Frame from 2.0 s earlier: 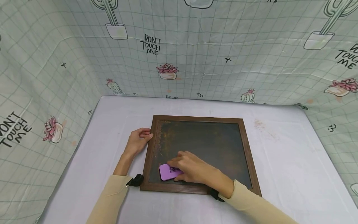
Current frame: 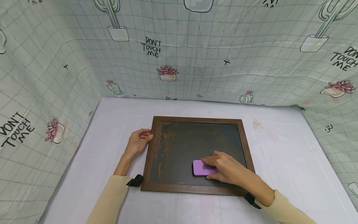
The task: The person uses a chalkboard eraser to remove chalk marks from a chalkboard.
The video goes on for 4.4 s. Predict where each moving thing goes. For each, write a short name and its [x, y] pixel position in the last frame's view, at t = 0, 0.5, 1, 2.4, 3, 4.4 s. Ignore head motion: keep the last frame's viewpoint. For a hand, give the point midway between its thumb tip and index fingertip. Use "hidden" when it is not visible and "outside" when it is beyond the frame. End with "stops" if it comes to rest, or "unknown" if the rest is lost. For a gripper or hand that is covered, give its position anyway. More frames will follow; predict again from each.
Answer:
purple chalkboard eraser: [206, 167] [209, 167] [213, 157] [231, 137] [246, 128] [262, 128]
right hand: [205, 167] [207, 167] [212, 158] [230, 138] [245, 129] [261, 126]

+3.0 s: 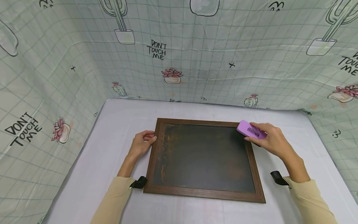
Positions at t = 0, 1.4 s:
purple chalkboard eraser: [251, 131] [268, 132]
right hand: [249, 132] [266, 130]

